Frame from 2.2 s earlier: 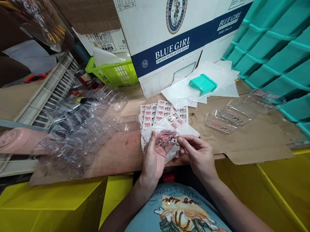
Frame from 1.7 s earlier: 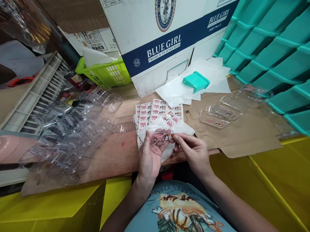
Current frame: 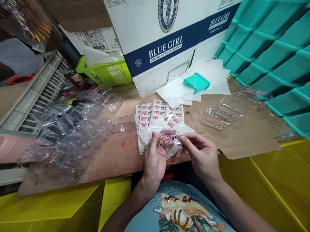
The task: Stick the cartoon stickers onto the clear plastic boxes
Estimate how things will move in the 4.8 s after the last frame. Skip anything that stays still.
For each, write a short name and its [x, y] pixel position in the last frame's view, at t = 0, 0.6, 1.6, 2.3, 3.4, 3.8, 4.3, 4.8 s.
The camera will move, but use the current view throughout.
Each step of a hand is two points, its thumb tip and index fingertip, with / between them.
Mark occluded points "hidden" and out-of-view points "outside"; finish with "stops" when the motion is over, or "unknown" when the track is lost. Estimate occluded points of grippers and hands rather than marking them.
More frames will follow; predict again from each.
clear plastic box: [166, 138] [165, 137] [164, 138] [165, 131] [258, 93] stops
nearly empty white sticker sheet: [165, 130] [165, 130] [165, 130] [165, 130] [169, 142] [172, 147] [171, 141] [177, 146]
cartoon sticker: [169, 138] [168, 138] [165, 138] [166, 134] [256, 95] stops
left hand: [156, 132]/[164, 131] [156, 132]/[165, 130] [153, 132]/[162, 130] [164, 135]/[165, 133] [164, 120]/[163, 121] [165, 124]/[165, 122] [165, 120]/[163, 117] [166, 123]/[165, 120]
right hand: [181, 139]/[181, 138] [179, 138]/[179, 138] [176, 137]/[175, 137] [176, 149]/[177, 130] [172, 117]/[170, 112] [167, 119]/[166, 122] [174, 116]/[172, 115] [175, 114]/[173, 118]

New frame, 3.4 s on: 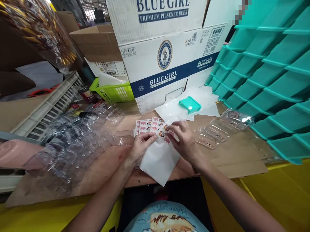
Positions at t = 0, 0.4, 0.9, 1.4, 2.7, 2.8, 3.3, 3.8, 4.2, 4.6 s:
clear plastic box: [124, 137] [124, 137] [124, 137] [124, 137] [124, 137] [124, 137] [130, 138] [155, 148] [157, 150] [159, 149]
nearly empty white sticker sheet: [160, 157] [163, 162] [163, 157] [168, 163] [162, 143] stops
cartoon sticker: hidden hidden [164, 130] [163, 133] [146, 136] [151, 137] [151, 145] [157, 149] [161, 151] [175, 145]
left hand: [158, 137]/[158, 137] [159, 140]/[159, 139] [159, 136]/[158, 134] [160, 139]/[160, 137] [150, 147]/[151, 137] [143, 150]/[142, 140] [131, 136]/[133, 131] [159, 151]/[158, 141] stops
right hand: [166, 134]/[164, 130] [161, 136]/[160, 139] [167, 134]/[165, 133] [168, 132]/[167, 135] [152, 141]/[151, 143] [159, 140]/[160, 142] [159, 148]/[157, 150] [166, 150]/[166, 154] [171, 153]/[169, 153] [187, 159]/[179, 149]

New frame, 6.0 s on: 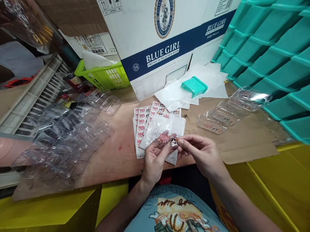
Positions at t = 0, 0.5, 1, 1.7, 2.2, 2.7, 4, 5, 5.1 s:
clear plastic box: [166, 139] [167, 138] [167, 137] [168, 136] [168, 138] [188, 144] [234, 105] stops
small teal plastic container: [195, 86] [195, 86] [195, 86] [195, 86] [195, 86] [195, 86] [192, 87] [186, 86] [186, 86]
nearly empty white sticker sheet: [164, 130] [164, 130] [164, 130] [164, 130] [164, 130] [164, 130] [164, 130] [167, 137] [165, 139]
cartoon sticker: [168, 139] [169, 139] [169, 139] [170, 138] [170, 139] [190, 148] hidden [232, 107] [232, 107]
left hand: [171, 144]/[171, 136] [172, 145]/[172, 137] [172, 145]/[170, 136] [170, 144]/[169, 136] [165, 139]/[168, 137] [180, 145]/[182, 140] [164, 101]/[171, 100] [159, 125]/[155, 116] [160, 124]/[157, 118]
right hand: [179, 141]/[177, 143] [178, 140]/[177, 142] [177, 141]/[176, 141] [178, 140]/[175, 141] [176, 138]/[176, 143] [195, 148]/[196, 122] [199, 78]/[201, 79] [168, 118]/[172, 112] [167, 120]/[169, 116]

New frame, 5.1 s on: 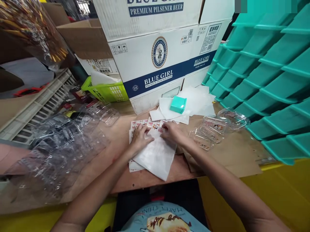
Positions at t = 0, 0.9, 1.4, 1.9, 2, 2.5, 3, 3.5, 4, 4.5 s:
clear plastic box: [110, 116] [110, 116] [110, 116] [109, 117] [108, 117] [142, 136] [154, 149] [154, 148] stops
nearly empty white sticker sheet: [156, 153] [154, 169] [121, 141] stops
cartoon sticker: [155, 126] [150, 137] [157, 140] [164, 126] [152, 127] [154, 142] [156, 149] stops
left hand: [154, 138]/[151, 132] [147, 141]/[150, 142] [150, 130]/[160, 136] [129, 119]/[123, 114] [121, 114]/[116, 116] [139, 136]/[140, 130] [158, 153]/[155, 143] [158, 153]/[157, 146] [158, 154]/[156, 146] [157, 154]/[154, 147]
right hand: [160, 135]/[162, 131] [150, 135]/[151, 139] [161, 133]/[164, 130] [167, 129]/[166, 127] [161, 133]/[160, 127] [164, 146]/[162, 143] [166, 154]/[164, 152] [163, 153]/[162, 152] [162, 152]/[161, 152] [163, 150]/[161, 153]

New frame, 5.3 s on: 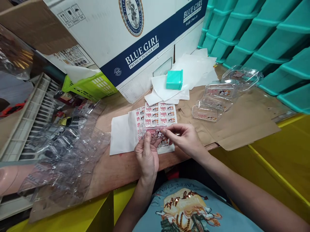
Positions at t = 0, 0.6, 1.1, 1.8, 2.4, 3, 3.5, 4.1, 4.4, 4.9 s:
clear plastic box: [154, 135] [161, 133] hidden hidden hidden [252, 107] stops
small teal plastic container: [174, 79] [174, 79] [174, 79] [171, 80] [187, 51] [178, 76] stops
nearly empty white sticker sheet: [124, 133] [124, 133] [124, 133] [122, 114] [169, 85] [172, 83] stops
full cartoon sticker sheet: [160, 119] [160, 119] [160, 119] [160, 119] [160, 119] [156, 121] [153, 143] [154, 145] [160, 143] [147, 146]
cartoon sticker: [156, 135] [160, 131] hidden hidden hidden hidden [249, 111] stops
cartoon sticker: hidden hidden hidden hidden hidden hidden hidden hidden [137, 127] [142, 119]
left hand: [150, 133]/[152, 132] [158, 137]/[158, 135] [190, 136]/[186, 121] [126, 120]/[130, 126] [180, 87]/[179, 86] [143, 121]/[144, 119] [137, 140]/[141, 136] [135, 129]/[135, 128] [139, 129]/[141, 126] [141, 128]/[145, 118]
right hand: [162, 131]/[162, 135] [171, 130]/[176, 119] unknown

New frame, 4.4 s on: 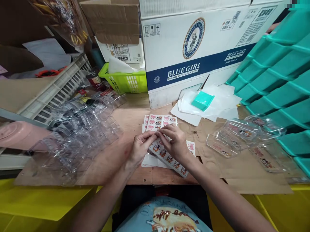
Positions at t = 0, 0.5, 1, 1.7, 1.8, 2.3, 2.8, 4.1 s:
clear plastic box: hidden hidden hidden [105, 128] [105, 128] [105, 125] [137, 140] [178, 145]
full cartoon sticker sheet: [170, 157] [156, 154] stops
cartoon sticker: [157, 134] [165, 128] [162, 138] [133, 110] [131, 113] [128, 112] [160, 127] [179, 146]
left hand: [159, 136]/[160, 134] [161, 137]/[167, 128] [161, 146]/[166, 129] [105, 139]/[107, 127] [107, 138]/[108, 128] [108, 139]/[110, 132] [140, 134]/[146, 131] [183, 153]/[181, 146]
right hand: [158, 132]/[156, 135] [171, 125]/[168, 125] [168, 138]/[167, 136] [114, 120]/[136, 97] [114, 120]/[135, 98] [117, 119]/[133, 96] [158, 146]/[161, 125] [192, 150]/[189, 149]

